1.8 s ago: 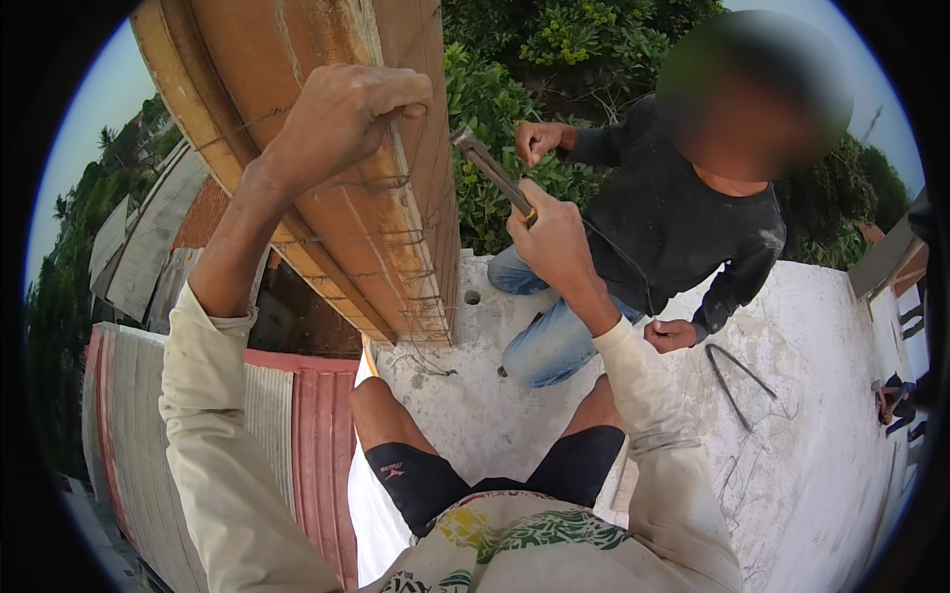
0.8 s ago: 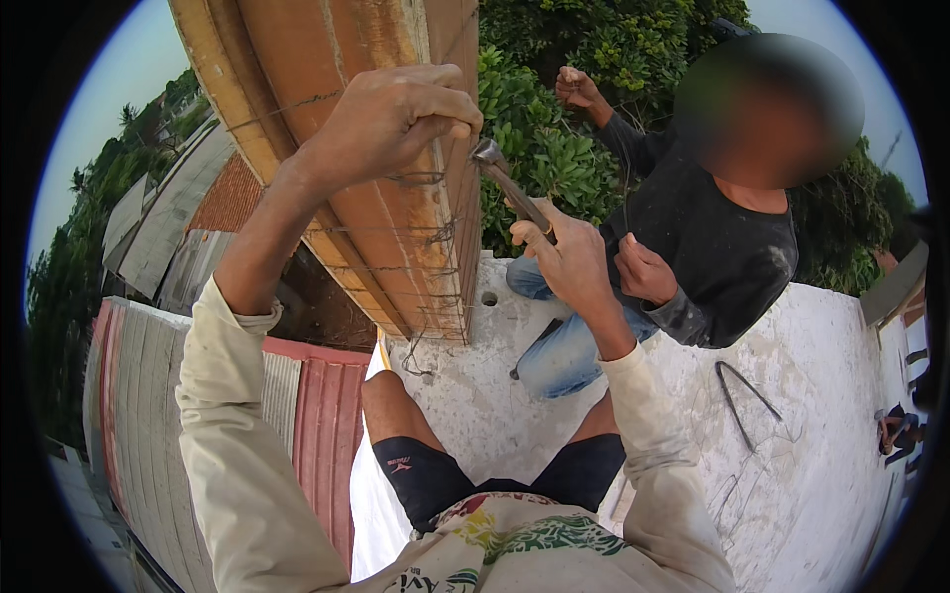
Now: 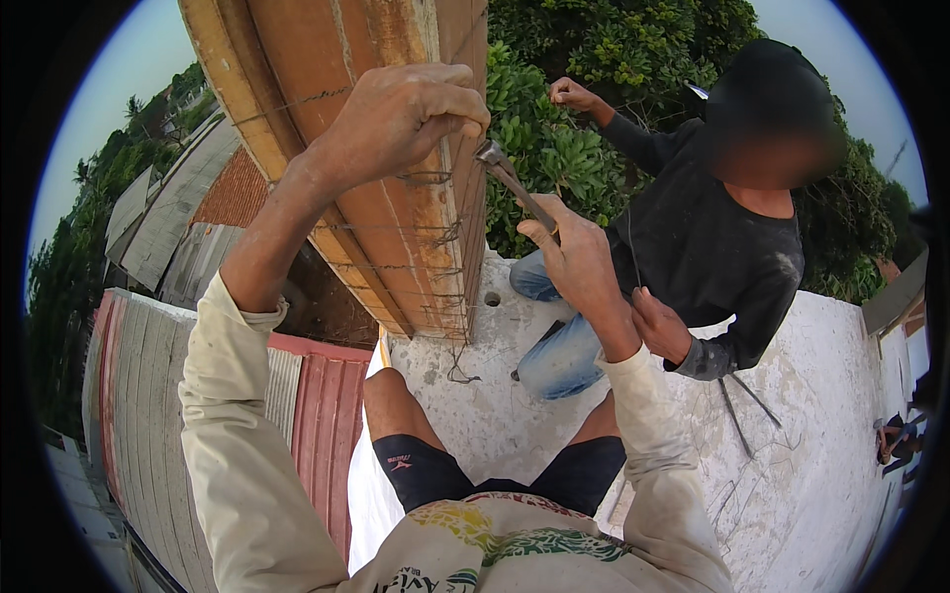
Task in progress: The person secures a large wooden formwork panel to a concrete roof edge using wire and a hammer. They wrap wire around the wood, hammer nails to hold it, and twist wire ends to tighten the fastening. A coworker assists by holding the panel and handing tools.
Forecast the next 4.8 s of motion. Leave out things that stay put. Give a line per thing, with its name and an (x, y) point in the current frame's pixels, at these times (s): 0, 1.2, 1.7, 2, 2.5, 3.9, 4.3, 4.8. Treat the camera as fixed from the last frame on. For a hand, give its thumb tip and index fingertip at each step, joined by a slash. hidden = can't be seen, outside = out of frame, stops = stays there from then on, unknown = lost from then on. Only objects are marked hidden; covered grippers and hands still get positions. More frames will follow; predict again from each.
metal pincers: (515, 187) (540, 209) (632, 290) (635, 311) (658, 330) (682, 335) (691, 343) (713, 362)
twisted piece of tie wire: (463, 319) (493, 281) (508, 372) (516, 356) (534, 371) (537, 382) (536, 393) (552, 412)
left hand: (469, 120)/(474, 114) (457, 102)/(466, 98) (471, 115)/(462, 133) (464, 92)/(473, 113) (428, 94)/(433, 104) (351, 77)/(348, 86) (365, 93)/(348, 100) (349, 73)/(323, 98)
right hand: (517, 225)/(534, 207) (541, 234)/(562, 246) (585, 300)/(596, 318) (588, 320)/(599, 334) (598, 333)/(610, 357) (596, 349)/(605, 363) (600, 357)/(609, 370) (615, 377)/(627, 397)

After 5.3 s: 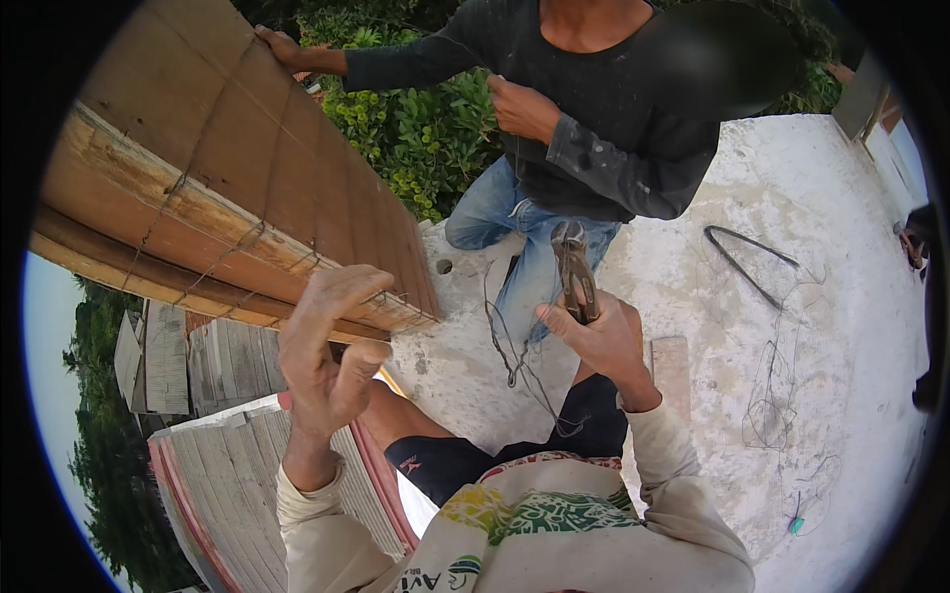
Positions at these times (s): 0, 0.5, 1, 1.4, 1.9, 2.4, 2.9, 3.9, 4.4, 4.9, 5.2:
metal pincers: (574, 273) (589, 299) (681, 364) (682, 429) stops
twisted piece of tie wire: (520, 368) (494, 328) (530, 317) (534, 316) (536, 312) (499, 334) (494, 344) (502, 335) (513, 366) (581, 345) (608, 334)
left hand: (406, 354)/(378, 281) (467, 291)/(474, 288) (486, 296)/(497, 288) (485, 296)/(503, 291) (482, 306)/(501, 301) (355, 305)/(371, 304) (352, 312)/(366, 313) (386, 302)/(394, 302) (383, 299)/(386, 294) (405, 310)/(420, 294) (467, 325)/(470, 307)
right hand: (539, 309)/(569, 326) (578, 323)/(570, 306) (670, 380)/(674, 377) (666, 414)/(681, 415) (587, 293)/(577, 279) (625, 311)/(605, 314) (624, 333)/(615, 327) (605, 344)/(600, 336) (632, 389)/(619, 386) (640, 363)/(637, 352) (669, 373)/(668, 356)

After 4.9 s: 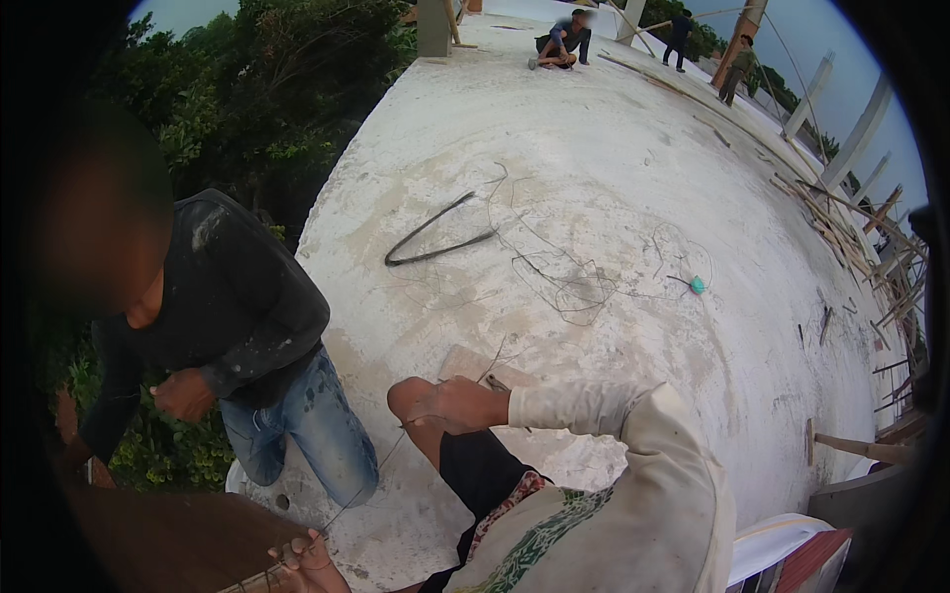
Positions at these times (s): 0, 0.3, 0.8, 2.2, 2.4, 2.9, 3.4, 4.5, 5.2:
twisted piece of tie wire: (378, 467) (390, 439) (419, 451) (514, 453) (520, 454) (513, 403) (402, 368) (343, 451) (484, 283)
left hand: (281, 572)/(274, 554) (319, 537)/(309, 523) (348, 548)/(353, 532) (454, 458)/(462, 451) (443, 460)/(451, 450) (445, 438)/(451, 430) (392, 420)/(411, 408) (401, 434)/(417, 438) (353, 457)/(336, 437)
right hand: (424, 426)/(415, 421) (447, 406)/(431, 399) (484, 373)/(482, 368) (491, 447)/(481, 447) (511, 471)/(494, 474) (492, 395)/(494, 407) (535, 369)/(456, 340) (402, 344)/(393, 347) (597, 234)/(583, 231)

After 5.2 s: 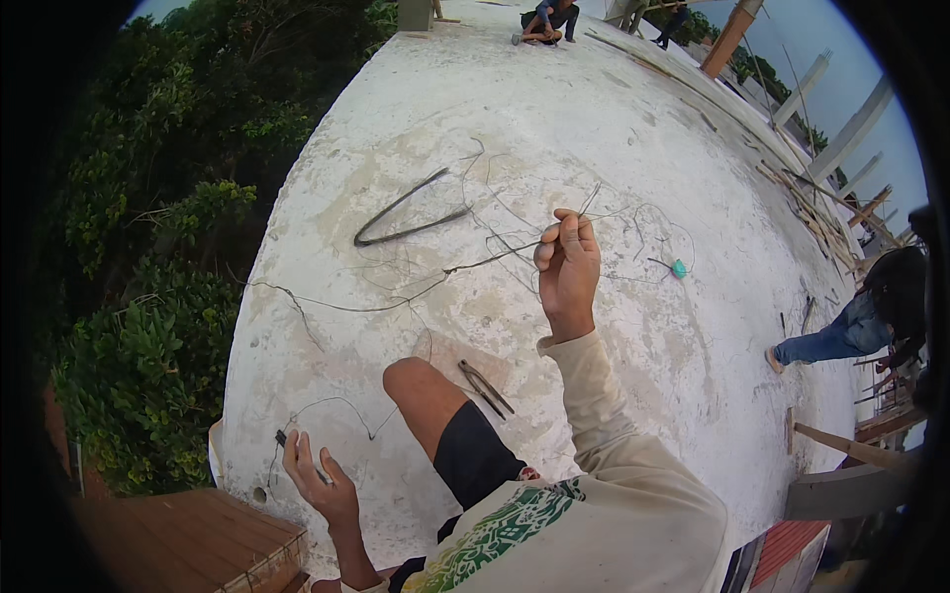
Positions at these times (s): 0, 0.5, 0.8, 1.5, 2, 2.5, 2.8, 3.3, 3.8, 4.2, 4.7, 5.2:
twisted piece of tie wire: (450, 271) (575, 320) (565, 362) (578, 395) stops
long strand of tie wire: (368, 434) (368, 434) (368, 434) (368, 434) (339, 426) (326, 382) (303, 403) (320, 427) (299, 444) (297, 476) (279, 508) (196, 443)
left hand: (321, 454)/(302, 434) (308, 499)/(294, 490) (329, 510)/(315, 500) (357, 519)/(349, 512) (328, 418)/(346, 423) (238, 390)/(235, 377) (200, 423)/(202, 410) (188, 466)/(189, 455) (149, 468)/(147, 458) (121, 468)/(119, 462) unknown
right hand: (577, 216)/(562, 213) (621, 340)/(618, 337) (615, 393)/(608, 398) (416, 376)/(403, 366) (415, 340)/(380, 349) (417, 358)/(398, 354) (443, 355)/(433, 356) (504, 339)/(486, 338) (560, 354)/(547, 350) (641, 371)/(628, 371) (758, 334)/(744, 336) (753, 307)/(750, 313)

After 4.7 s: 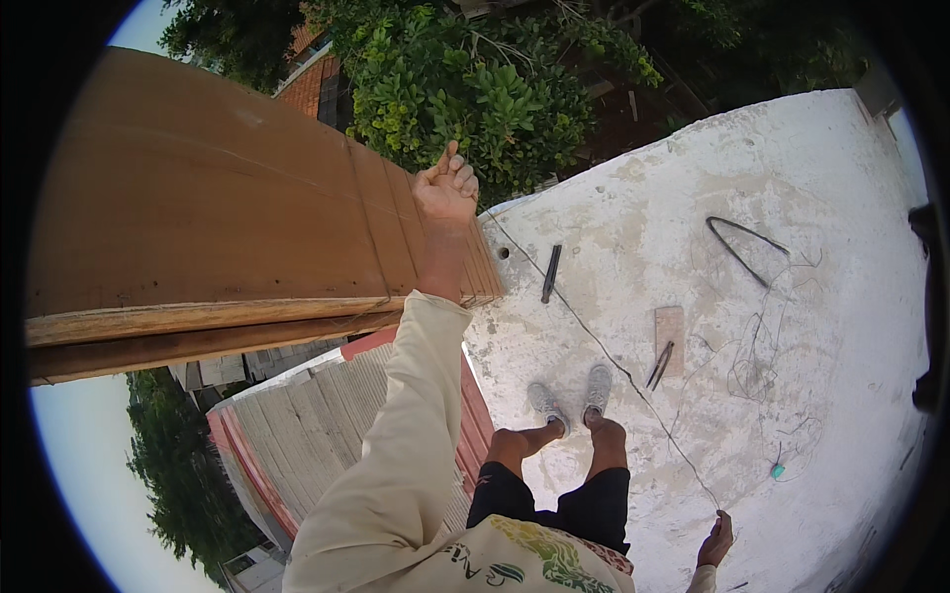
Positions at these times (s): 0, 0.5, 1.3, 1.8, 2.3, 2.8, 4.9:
long strand of tie wire: (612, 359) (657, 380) (683, 406) (679, 446) (638, 441) (687, 487) (728, 488)
left hand: (429, 157)/(454, 143) (378, 85)/(383, 74) (350, 51)/(362, 49) (480, 29)/(490, 38) (474, 0)/outside outside outside
right hand: (723, 518)/(722, 511) (738, 513)/(735, 513) (748, 544)/(750, 535) (708, 582)/(715, 573) outside/(661, 584) outside/(693, 590) outside

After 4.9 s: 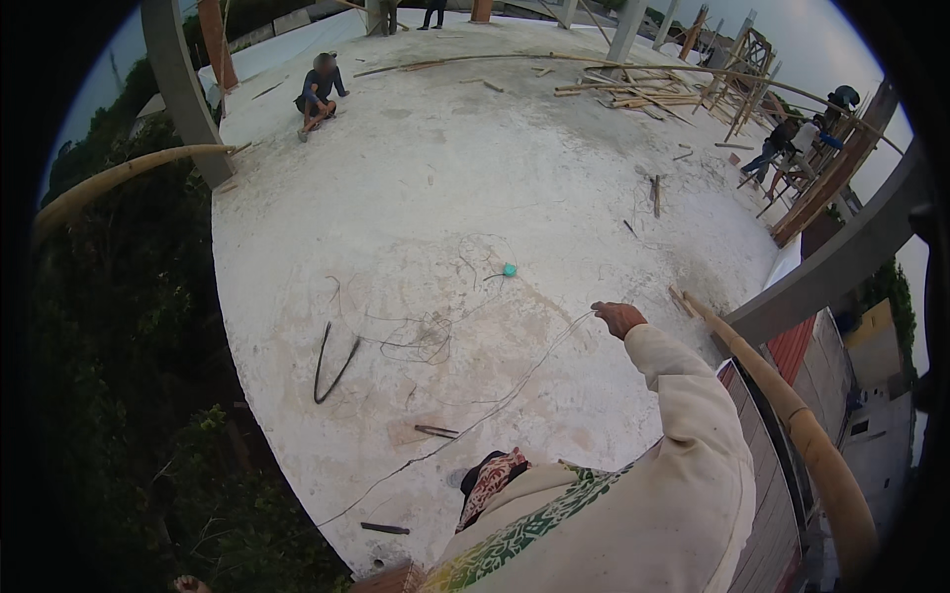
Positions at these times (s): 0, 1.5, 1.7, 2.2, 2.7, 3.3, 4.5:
long strand of tie wire: (445, 445) (330, 565) (338, 566) (356, 574) (353, 575) (305, 559) hidden
left hand: (171, 575)/(173, 572) outside/(306, 581) outside/(316, 580) outside/(333, 587) outside/(335, 579) outside unknown
right hand: (597, 316)/(596, 309) (354, 524)/(353, 530) (367, 527)/(369, 533) (382, 539)/(387, 544) (381, 537)/(385, 544) (335, 536)/(327, 539) outside

